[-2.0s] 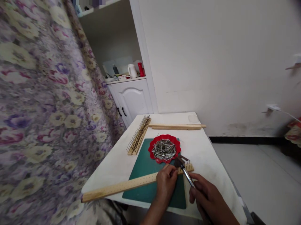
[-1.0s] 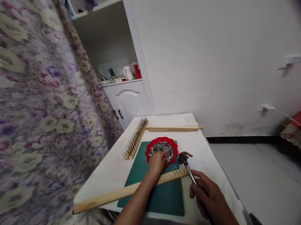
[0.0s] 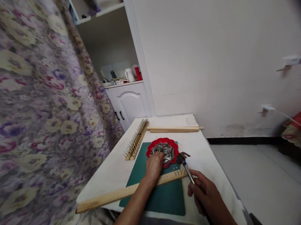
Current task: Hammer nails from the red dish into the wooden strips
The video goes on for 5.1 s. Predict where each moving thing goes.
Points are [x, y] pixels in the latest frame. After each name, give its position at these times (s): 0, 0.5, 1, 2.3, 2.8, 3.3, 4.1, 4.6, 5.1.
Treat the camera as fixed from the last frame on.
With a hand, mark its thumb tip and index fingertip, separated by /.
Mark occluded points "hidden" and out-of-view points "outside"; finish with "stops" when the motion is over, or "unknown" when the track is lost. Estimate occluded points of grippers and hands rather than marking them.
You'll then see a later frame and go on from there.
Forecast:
claw hammer: [190, 176] [188, 177] [192, 178] [191, 178] [188, 179] [182, 182] [184, 181] [189, 177] [189, 176]
steel nail: hidden [183, 185] [184, 189] [171, 171] [172, 171] [172, 173] [172, 174] hidden hidden
left hand: [164, 158]/[164, 161] [181, 190]/[185, 196] [184, 191]/[182, 191] [170, 171]/[172, 173] [170, 171]/[173, 173] [170, 172]/[171, 176] [170, 173]/[172, 174] [163, 162]/[166, 163] [163, 159]/[164, 160]
right hand: [189, 180]/[186, 171] [186, 183]/[185, 171] [188, 180]/[186, 170] [188, 182]/[187, 171] [186, 185]/[184, 175] [181, 187]/[177, 178] [184, 188]/[180, 177] [189, 182]/[186, 172] [189, 182]/[185, 171]

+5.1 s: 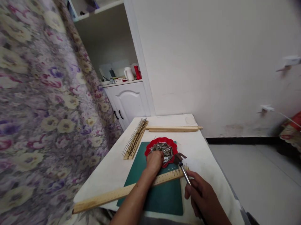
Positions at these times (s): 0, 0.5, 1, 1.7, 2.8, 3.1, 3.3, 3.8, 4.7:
claw hammer: [186, 177] [187, 176] [189, 175] [188, 176] [187, 180] [182, 185] [182, 186] [181, 188] [190, 176]
steel nail: hidden hidden [182, 187] [169, 179] [171, 174] [171, 176] [171, 176] [171, 178] hidden
left hand: [161, 159]/[162, 160] [161, 158]/[162, 160] [178, 189]/[180, 196] [169, 179]/[169, 181] [170, 175]/[172, 178] [170, 176]/[171, 179] [169, 177]/[171, 180] [169, 177]/[171, 181] [161, 161]/[164, 162]
right hand: [186, 183]/[183, 172] [187, 182]/[184, 171] [186, 181]/[185, 169] [186, 181]/[185, 171] [186, 185]/[183, 175] [183, 194]/[179, 184] [184, 197]/[178, 185] [183, 200]/[177, 189] [189, 180]/[186, 171]

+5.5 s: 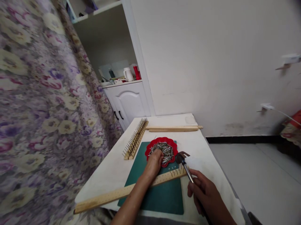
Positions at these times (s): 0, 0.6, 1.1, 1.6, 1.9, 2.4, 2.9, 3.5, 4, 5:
claw hammer: [190, 176] [191, 176] [191, 178] [190, 177] [190, 177] [180, 182] [176, 182] [181, 179] [186, 176] [187, 176]
steel nail: hidden [161, 158] [163, 167] [166, 172] [167, 172] [167, 172] [167, 172] [167, 174] hidden hidden
left hand: [161, 157]/[163, 159] [162, 158]/[162, 156] [164, 168]/[162, 169] [166, 173]/[167, 175] [166, 172]/[167, 174] [167, 172]/[168, 175] [166, 173]/[167, 178] [166, 174]/[168, 176] [160, 161]/[162, 162] [164, 158]/[164, 160]
right hand: [189, 180]/[185, 172] [189, 181]/[186, 172] [190, 181]/[187, 171] [189, 182]/[187, 172] [188, 181]/[186, 172] [180, 189]/[177, 178] [176, 191]/[173, 179] [181, 185]/[178, 175] [186, 181]/[183, 172] [188, 183]/[184, 172]

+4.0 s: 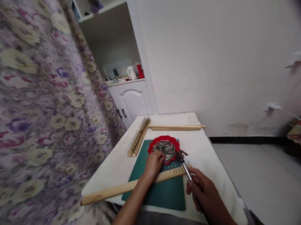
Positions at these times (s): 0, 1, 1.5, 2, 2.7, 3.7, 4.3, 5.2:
claw hammer: [188, 174] [189, 173] [189, 173] [191, 171] [192, 172] [192, 174] [182, 185] [184, 181]
steel nail: hidden hidden hidden [181, 183] [181, 180] [171, 173] stops
left hand: [162, 159]/[164, 160] [166, 155]/[166, 157] [164, 155]/[165, 157] [180, 184]/[183, 190] [178, 180]/[178, 182] [170, 174]/[172, 176] [169, 174]/[169, 180] [170, 174]/[171, 177]
right hand: [188, 179]/[185, 169] [189, 180]/[186, 170] [188, 178]/[186, 168] [188, 177]/[187, 166] [189, 177]/[187, 167] [189, 179]/[187, 169] [184, 193]/[177, 182] [186, 189]/[181, 178]

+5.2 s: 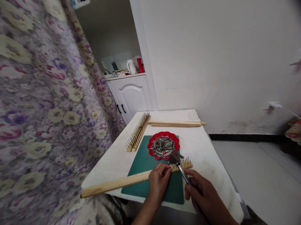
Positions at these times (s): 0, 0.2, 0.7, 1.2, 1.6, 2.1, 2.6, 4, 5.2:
claw hammer: [184, 176] [189, 172] [191, 169] [190, 168] [191, 168] [192, 166] [194, 167] [186, 171] [175, 177]
steel nail: hidden hidden hidden hidden hidden hidden [185, 178] [167, 165] [166, 167]
left hand: [169, 169]/[171, 172] [169, 170]/[171, 171] [163, 153]/[165, 155] [165, 152]/[167, 154] [165, 151]/[166, 154] [178, 176]/[181, 181] [185, 178]/[183, 178] [165, 166]/[167, 168] [165, 168]/[167, 170]
right hand: [186, 183]/[181, 172] [188, 177]/[185, 167] [190, 173]/[187, 164] [189, 172]/[186, 164] [190, 172]/[187, 164] [188, 171]/[187, 161] [190, 171]/[188, 161] [184, 177]/[182, 167] [176, 185]/[172, 175]

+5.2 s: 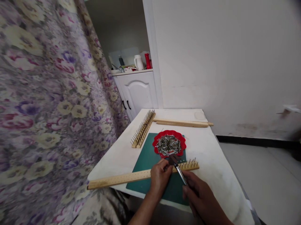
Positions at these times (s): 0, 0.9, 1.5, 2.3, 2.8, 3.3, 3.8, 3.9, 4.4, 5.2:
claw hammer: [182, 177] [196, 169] [196, 170] [196, 169] [201, 167] [198, 168] [198, 169] [198, 169] [197, 169] [186, 178]
steel nail: hidden hidden hidden hidden [189, 176] [192, 183] [168, 168] [171, 168] [173, 167] [173, 169]
left hand: [170, 166]/[173, 169] [166, 158]/[169, 159] [169, 151]/[170, 153] [171, 157]/[172, 159] [187, 179]/[186, 186] [190, 185]/[192, 191] [168, 169]/[168, 171] [170, 168]/[170, 170] [172, 167]/[173, 170] [172, 168]/[172, 172]
right hand: [183, 186]/[178, 175] [194, 175]/[191, 165] [195, 176]/[192, 165] [193, 173]/[192, 162] [195, 171]/[196, 159] [194, 174]/[193, 161] [196, 174]/[194, 162] [195, 175]/[194, 163] [194, 176]/[192, 164] [187, 188]/[181, 175]

